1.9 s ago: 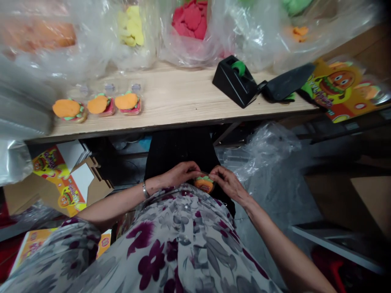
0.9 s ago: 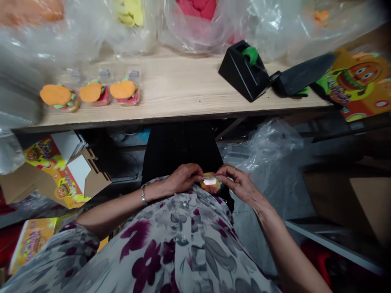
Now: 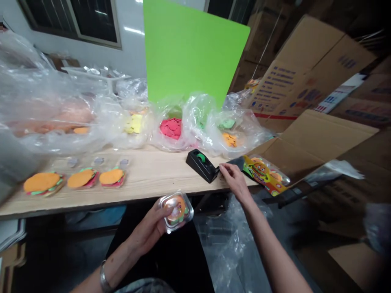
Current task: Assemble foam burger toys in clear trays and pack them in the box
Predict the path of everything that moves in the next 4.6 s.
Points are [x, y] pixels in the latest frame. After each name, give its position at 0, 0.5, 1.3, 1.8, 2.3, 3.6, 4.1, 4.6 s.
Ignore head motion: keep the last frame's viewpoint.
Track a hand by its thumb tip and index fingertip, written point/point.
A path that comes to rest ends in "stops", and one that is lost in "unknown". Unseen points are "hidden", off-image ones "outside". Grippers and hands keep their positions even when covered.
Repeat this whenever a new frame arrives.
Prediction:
foam burger toy in clear tray: [176, 211] [172, 206] [185, 196] [182, 196] [183, 208] [266, 161] hidden hidden
left hand: [173, 208]/[176, 196] [168, 202]/[172, 193] [179, 189]/[185, 186] [176, 190]/[185, 189] [180, 196]/[188, 196] unknown
right hand: [221, 168]/[220, 169] [218, 165]/[219, 167] [194, 207]/[195, 213] [187, 208]/[194, 211] [192, 218]/[183, 216] [270, 156]/[275, 154] [136, 175]/[138, 175] [123, 175]/[126, 180]

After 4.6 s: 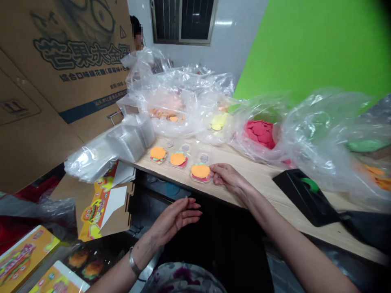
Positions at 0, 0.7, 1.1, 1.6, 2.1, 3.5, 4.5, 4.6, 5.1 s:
foam burger toy in clear tray: [201, 173] [220, 221] [223, 220] [223, 217] [224, 218] [228, 223] stops
left hand: [186, 198]/[195, 201] [205, 201]/[225, 212] [208, 200]/[227, 208] [209, 198]/[228, 209] [209, 196]/[229, 207] [215, 205]/[236, 219] [212, 200]/[233, 213] [212, 198]/[236, 214] [211, 197]/[231, 208]
right hand: [208, 167]/[211, 174] [240, 213]/[232, 196] [238, 217]/[230, 200] [236, 219]/[230, 196] [235, 216]/[230, 196] [250, 204]/[262, 191] [246, 215]/[244, 199] [255, 207]/[262, 193] [246, 227]/[246, 208]

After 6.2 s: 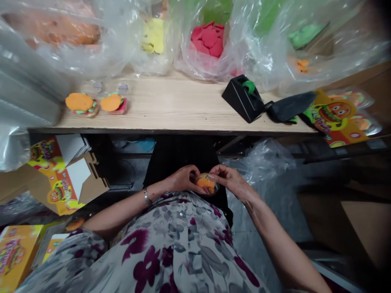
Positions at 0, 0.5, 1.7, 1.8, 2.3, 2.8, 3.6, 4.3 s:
foam burger toy in clear tray: [206, 184] [208, 192] [207, 194] [207, 193] [207, 199] [214, 190] [204, 185] [206, 191]
left hand: [204, 194]/[198, 178] [203, 186]/[198, 185] [208, 184]/[202, 184] [208, 184]/[203, 183] [210, 188]/[206, 189] [207, 182]/[203, 181] [209, 178]/[204, 177] [205, 180]/[201, 182]
right hand: [209, 176]/[210, 176] [213, 183]/[215, 184] [219, 189]/[219, 190] [219, 190]/[219, 191] [219, 196]/[220, 198] [221, 183]/[222, 186] [215, 182]/[214, 183] [216, 191]/[217, 187]

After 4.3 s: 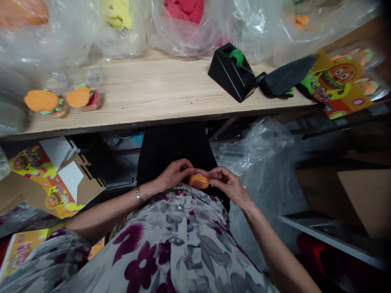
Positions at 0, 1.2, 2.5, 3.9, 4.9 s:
foam burger toy in clear tray: [199, 180] [206, 180] [204, 161] [210, 143] [201, 185]
left hand: [196, 170]/[193, 172] [202, 172]/[199, 172] [203, 163]/[205, 153] [192, 126]/[209, 128] [203, 178]/[203, 177]
right hand: [208, 180]/[210, 175] [216, 174]/[216, 175] [216, 161]/[216, 158] [217, 149]/[217, 151] [206, 178]/[206, 177]

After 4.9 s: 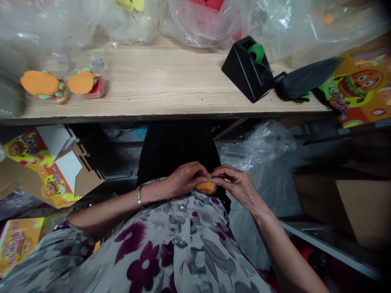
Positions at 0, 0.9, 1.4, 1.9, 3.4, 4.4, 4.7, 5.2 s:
foam burger toy in clear tray: [206, 186] [203, 186] [205, 170] [201, 183] [203, 182] [209, 175] [204, 158] [203, 116]
left hand: [209, 180]/[207, 179] [204, 180]/[202, 181] [203, 163]/[206, 159] [205, 172]/[204, 173] [206, 172]/[200, 172] [205, 163]/[203, 165] [203, 151]/[208, 145] [191, 99]/[213, 108]
right hand: [212, 180]/[211, 178] [206, 181]/[204, 182] [219, 165]/[217, 163] [207, 174]/[209, 174] [217, 173]/[218, 173] [217, 164]/[217, 166] [226, 149]/[221, 153] [282, 74]/[283, 68]

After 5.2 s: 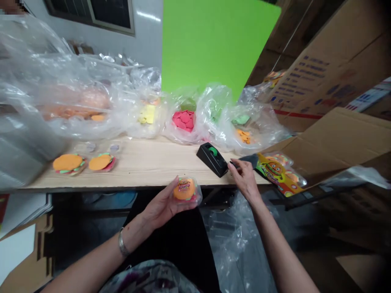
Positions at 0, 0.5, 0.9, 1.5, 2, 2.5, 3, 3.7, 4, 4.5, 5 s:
foam burger toy in clear tray: [186, 190] [182, 188] [187, 178] [189, 178] [190, 177] [193, 176] [199, 180] [197, 178] [197, 180] [201, 183] [204, 184]
left hand: [178, 179]/[193, 185] [178, 178]/[189, 181] [183, 168]/[193, 173] [183, 169]/[194, 172] [185, 168]/[195, 172] [188, 168]/[198, 171] [193, 170]/[205, 174] [202, 185]/[206, 181] [202, 183]/[207, 182] [199, 175]/[207, 179] [199, 176]/[209, 180]
right hand: [229, 165]/[230, 161] [230, 161]/[229, 161] [223, 169]/[224, 170] [227, 170]/[225, 173] [229, 171]/[225, 172] [226, 178]/[223, 186] [204, 193]/[200, 201] [200, 191]/[195, 202] [199, 192]/[194, 205] [202, 194]/[199, 187] [204, 193]/[198, 193]

